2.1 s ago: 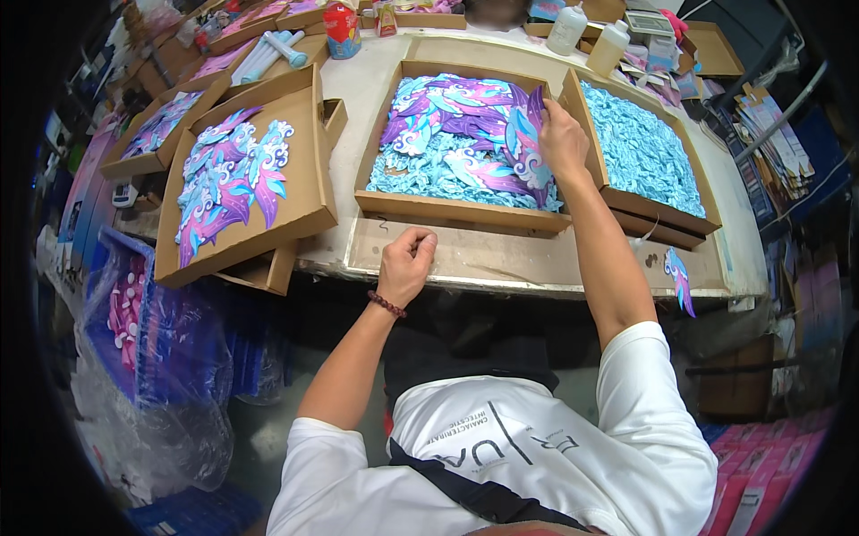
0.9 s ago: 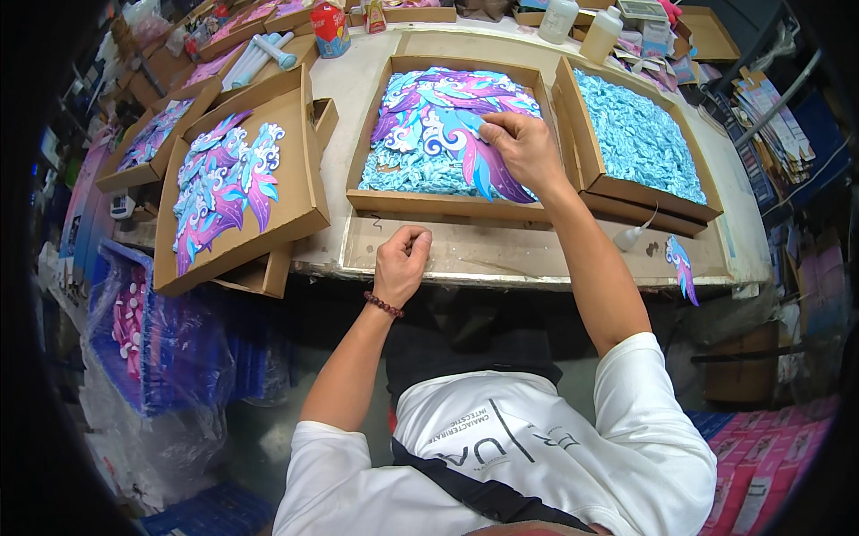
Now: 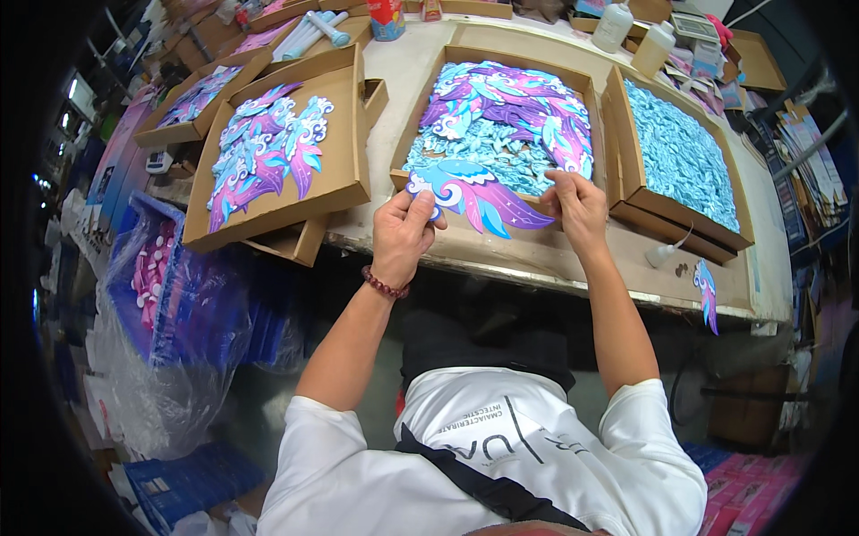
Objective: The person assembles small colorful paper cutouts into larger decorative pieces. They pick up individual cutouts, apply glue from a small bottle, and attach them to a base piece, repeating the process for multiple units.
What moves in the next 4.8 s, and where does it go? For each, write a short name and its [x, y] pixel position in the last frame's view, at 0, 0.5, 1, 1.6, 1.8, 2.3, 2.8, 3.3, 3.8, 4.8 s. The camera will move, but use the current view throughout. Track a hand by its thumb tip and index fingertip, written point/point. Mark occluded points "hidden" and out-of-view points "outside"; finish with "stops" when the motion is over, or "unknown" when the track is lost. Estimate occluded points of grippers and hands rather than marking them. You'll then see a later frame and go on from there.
purple and blue paper wing cutout: [476, 198] [435, 148] [316, 103] [210, 89] [212, 99] [224, 111] [223, 105] [188, 106] hidden hidden
left hand: [426, 192]/[440, 201] [390, 172]/[408, 183] [277, 136]/[294, 143] [199, 98]/[208, 97] [212, 113]/[221, 116] [209, 137]/[207, 140] [221, 124]/[222, 130] [201, 110]/[207, 111] [201, 95]/[205, 100] [463, 222]/[466, 221]
right hand: [556, 173]/[542, 177] [546, 211]/[537, 215] [545, 216]/[536, 219] [546, 216]/[540, 222] [549, 216]/[541, 223] [551, 220]/[543, 228] [557, 225]/[550, 235] [559, 226]/[552, 237] [548, 225]/[541, 235] [531, 224]/[530, 228]

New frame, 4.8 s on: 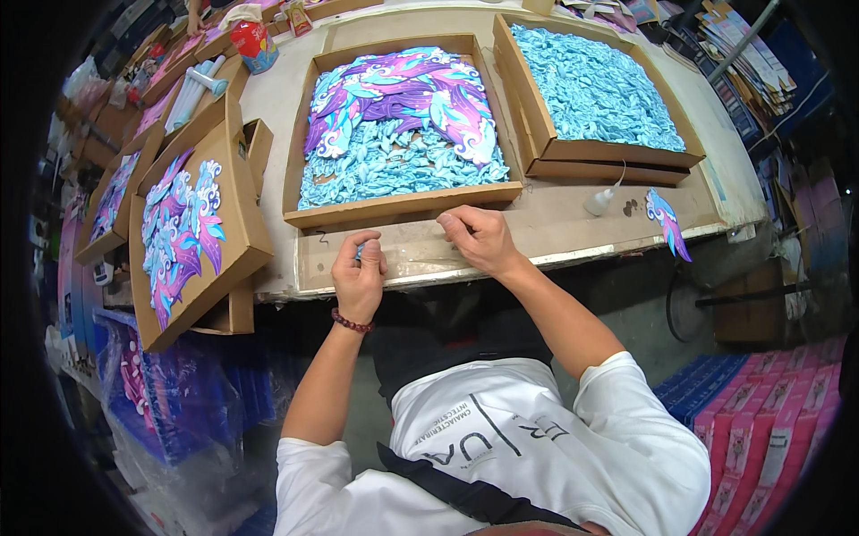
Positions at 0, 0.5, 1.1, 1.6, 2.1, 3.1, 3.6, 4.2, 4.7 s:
purple and blue paper wing cutout: [464, 127] [459, 113] [455, 94] [417, 141] [407, 271] [437, 303] [433, 310] [431, 302] [435, 303]
small light blue plastic connector: [360, 252] [364, 249] [369, 246] [374, 244] [372, 251] [370, 265] [382, 264] [404, 287] [409, 289]
left hand: [373, 240]/[377, 235] [378, 237]/[383, 233] [383, 235]/[390, 229] [389, 233]/[393, 226] [389, 277]/[387, 274] [362, 266]/[367, 250] [377, 270]/[385, 256] [399, 287]/[402, 285] [403, 295]/[408, 291]
right hand: [442, 218]/[444, 221] [476, 146]/[474, 147] [484, 104]/[474, 80] [429, 203]/[424, 185] [424, 269]/[415, 252] [434, 284]/[430, 281] [426, 292]/[425, 286] [431, 291]/[432, 281] [435, 287]/[436, 279]

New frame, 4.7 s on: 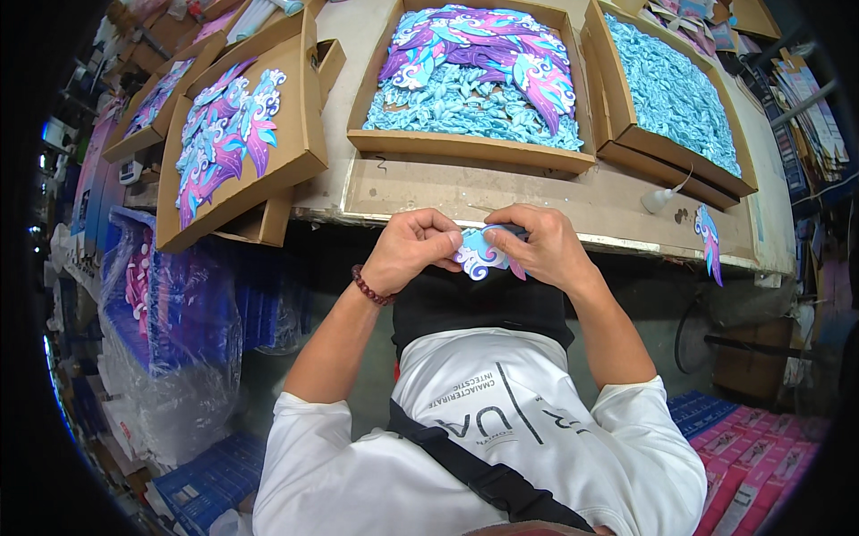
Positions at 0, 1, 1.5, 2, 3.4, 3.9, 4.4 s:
small light blue plastic connector: [461, 234] [471, 238] [471, 239] [473, 237] [472, 228] [477, 218] [474, 217]
left hand: [455, 237]/[459, 236] [463, 247]/[467, 235] [463, 246]/[468, 236] [464, 243]/[468, 235] [472, 233]/[471, 222] [469, 226]/[472, 213] [465, 223]/[470, 214]

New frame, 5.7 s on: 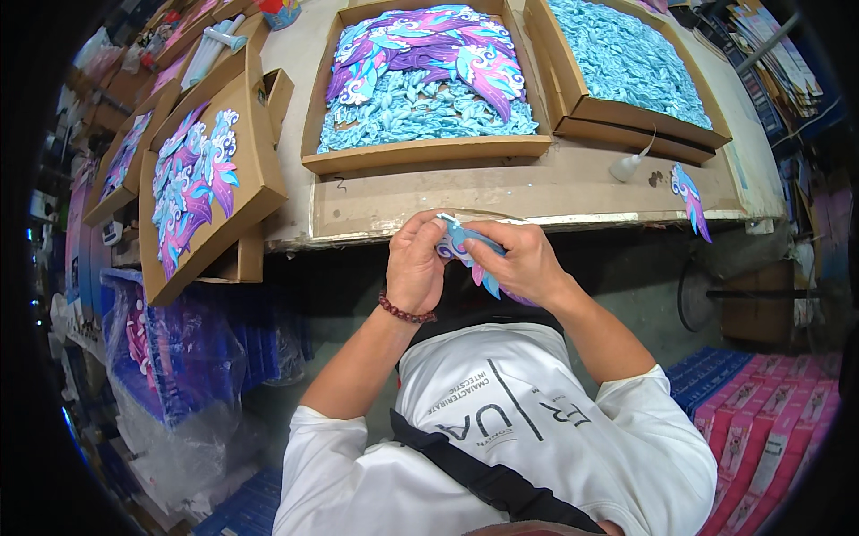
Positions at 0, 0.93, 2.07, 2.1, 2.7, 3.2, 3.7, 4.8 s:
purple and blue paper wing cutout: [476, 259] [686, 217] [680, 201] [678, 200] [687, 209] stops
purple and blue paper wing cutout: [362, 82] [362, 82] [362, 82] [362, 82] [362, 75] [363, 60] [455, 146] [513, 202]
small light blue plastic connector: [447, 221] [677, 171] stops
left hand: [436, 220]/[446, 211] [449, 219]/[463, 208] [350, 107]/[351, 83] [350, 106]/[351, 84] [341, 93]/[344, 80] [346, 72]/[348, 70] [402, 116]/[408, 113] [391, 115]/[401, 100]
right hand: [468, 247]/[460, 232] [703, 223]/[701, 212] [695, 203]/[702, 196] [694, 205]/[700, 199] [575, 179]/[576, 169] [493, 164]/[489, 155] [480, 132]/[479, 103] [519, 171]/[504, 163]

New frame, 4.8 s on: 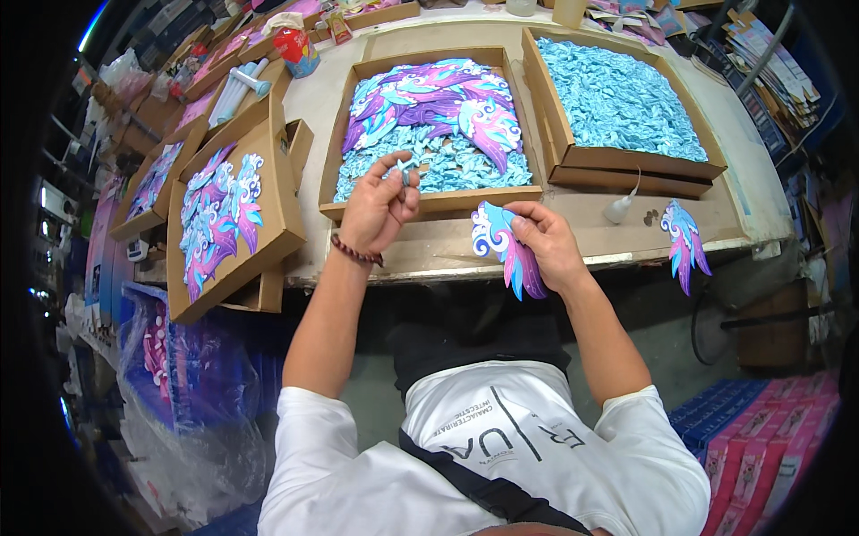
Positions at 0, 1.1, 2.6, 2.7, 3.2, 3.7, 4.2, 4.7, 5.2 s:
purple and blue paper wing cutout: [509, 248] [491, 277] [485, 286] [485, 286] [484, 285] [482, 283] [477, 278] [476, 277] [485, 281]
small light blue plastic connector: [404, 172] [432, 235] [463, 266] [463, 266] [465, 267] [464, 266] stops
left hand: [398, 170]/[407, 155] [428, 229]/[437, 218] [457, 274]/[465, 260] [457, 274]/[464, 261] [457, 275]/[466, 263] [455, 272]/[464, 262] [457, 271]/[464, 262] [455, 265]/[461, 257] [463, 268]/[467, 255]
right hand: [512, 220]/[501, 212] [481, 247]/[473, 241] [479, 272]/[478, 261] [479, 272]/[476, 261] [479, 271]/[477, 260] [479, 271]/[479, 262] [472, 272]/[477, 263] [472, 269]/[475, 261] [479, 266]/[479, 262]

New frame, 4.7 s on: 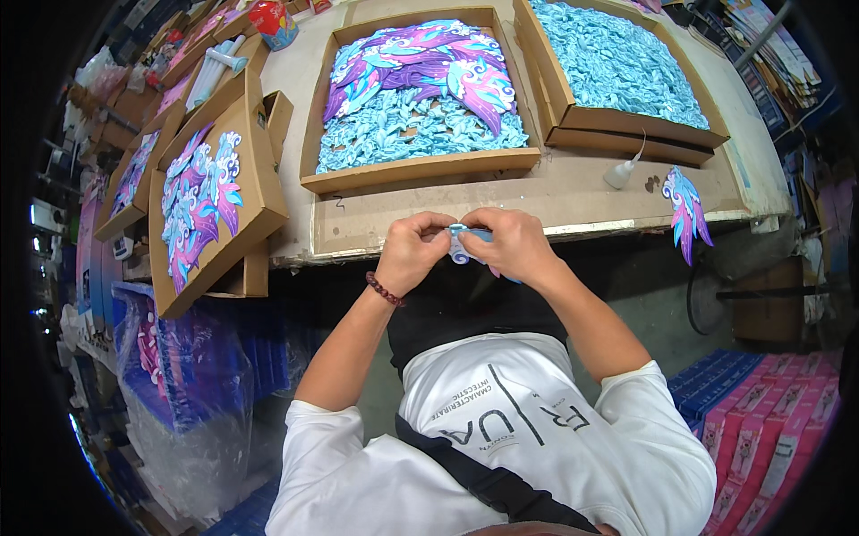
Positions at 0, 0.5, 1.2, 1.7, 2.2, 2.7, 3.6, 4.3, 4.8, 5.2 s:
purple and blue paper wing cutout: [471, 247] [480, 251] [474, 242] [480, 248] [477, 244] [475, 243] [490, 240] [672, 201] [668, 204] [675, 211]
small light blue plastic connector: [456, 229] [455, 229] [454, 233] [456, 224] [454, 229] [452, 215] [451, 212] [656, 166] stops
left hand: [448, 235]/[454, 225] [456, 237]/[460, 224] [458, 234]/[456, 228] [459, 232]/[458, 221] [457, 232]/[456, 224] [447, 225]/[452, 209] [446, 216]/[453, 204] [454, 224]/[462, 215] [446, 208]/[456, 199] [427, 144]/[431, 137]
right hand: [467, 238]/[469, 230] [474, 235]/[473, 231] [467, 236]/[469, 231] [472, 227]/[472, 228] [465, 233]/[470, 232] [467, 223]/[470, 212] [520, 247]/[516, 233] [689, 206]/[694, 196] [685, 204]/[691, 194] [634, 209]/[633, 198]

